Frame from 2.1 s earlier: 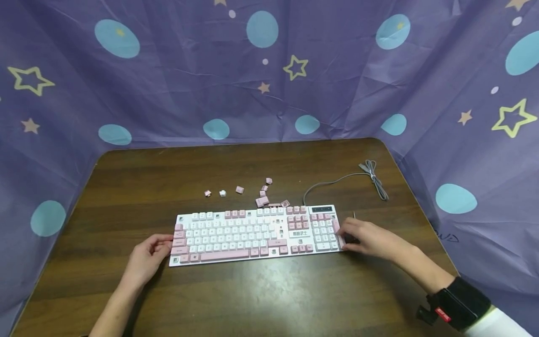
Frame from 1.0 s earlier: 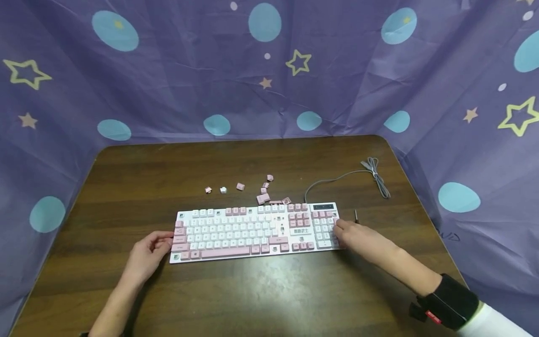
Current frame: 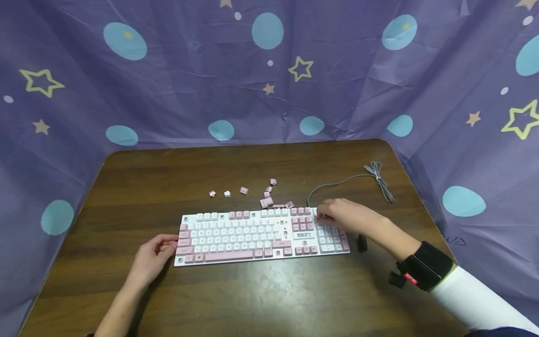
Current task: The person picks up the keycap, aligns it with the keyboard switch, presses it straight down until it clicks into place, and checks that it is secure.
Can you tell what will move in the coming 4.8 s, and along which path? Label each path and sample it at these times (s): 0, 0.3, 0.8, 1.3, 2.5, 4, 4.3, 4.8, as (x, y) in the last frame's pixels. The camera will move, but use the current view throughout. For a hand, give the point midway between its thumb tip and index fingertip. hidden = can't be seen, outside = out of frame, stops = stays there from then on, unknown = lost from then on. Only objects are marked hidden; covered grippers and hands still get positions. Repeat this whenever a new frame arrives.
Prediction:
large pink Enter keycap: (266, 202) (266, 202) (265, 204) (271, 200) (282, 198) (284, 232) stops
right hand: (315, 221) (291, 211) (256, 202) (264, 203) (274, 201) (277, 234) (276, 225) (275, 214)

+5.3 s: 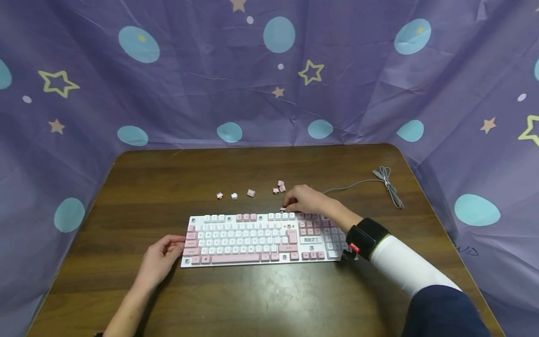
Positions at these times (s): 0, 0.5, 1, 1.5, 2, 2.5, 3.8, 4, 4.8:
long pink Backspace keycap: (286, 209) (288, 207) (289, 208) (289, 212) (288, 224) stops
right hand: (279, 209) (279, 208) (282, 209) (283, 214) (282, 224) (281, 225) (287, 215) unknown

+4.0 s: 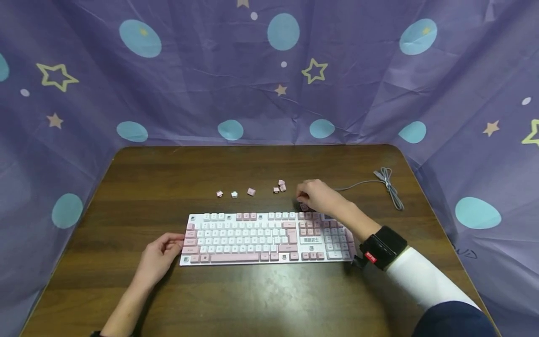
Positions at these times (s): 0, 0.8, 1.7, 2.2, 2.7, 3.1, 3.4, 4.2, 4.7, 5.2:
small pink keycap: (283, 188) (282, 189) (282, 190) (296, 200) (307, 224) (311, 246) stops

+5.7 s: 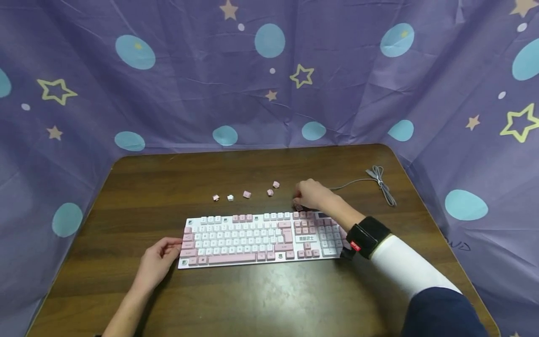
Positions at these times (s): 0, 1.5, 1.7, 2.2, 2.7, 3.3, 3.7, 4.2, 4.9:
pink modifier keycap: (298, 206) (300, 204) (295, 209) (280, 248) (279, 254) stops
right hand: (290, 203) (290, 205) (285, 211) (271, 249) (272, 255) (273, 255) (273, 254) (272, 253) (274, 213)

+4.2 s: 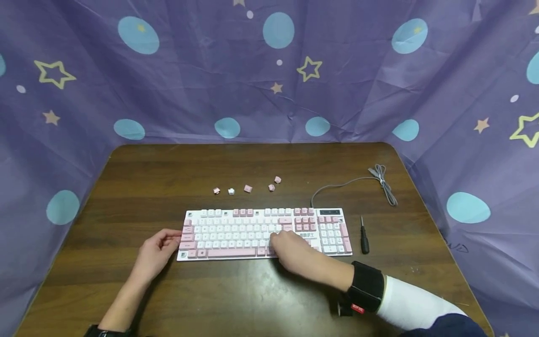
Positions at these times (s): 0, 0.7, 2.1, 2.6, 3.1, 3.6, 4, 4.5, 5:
small pink keycap: (277, 180) (277, 180) (289, 182) (314, 198) (335, 213) (341, 220) stops
right hand: (273, 250) (276, 209) (283, 184) (307, 200) (330, 215) (335, 221) stops

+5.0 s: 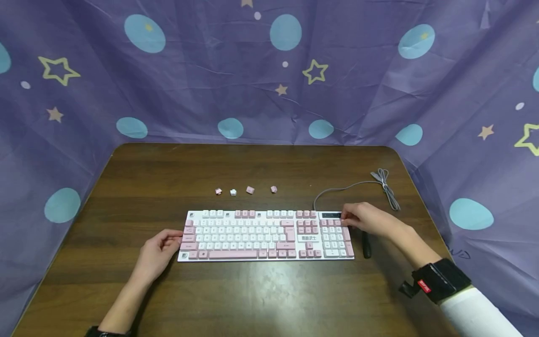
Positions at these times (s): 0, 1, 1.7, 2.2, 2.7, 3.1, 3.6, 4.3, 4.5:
small pink keycap: (274, 189) (274, 189) (274, 189) (275, 190) (271, 190) (250, 191) (192, 209) (191, 215) (192, 215)
left hand: (176, 237) (175, 236) (234, 199) (271, 188) (268, 193) (242, 193) (187, 208) stops
right hand: (337, 223) (334, 211) stops

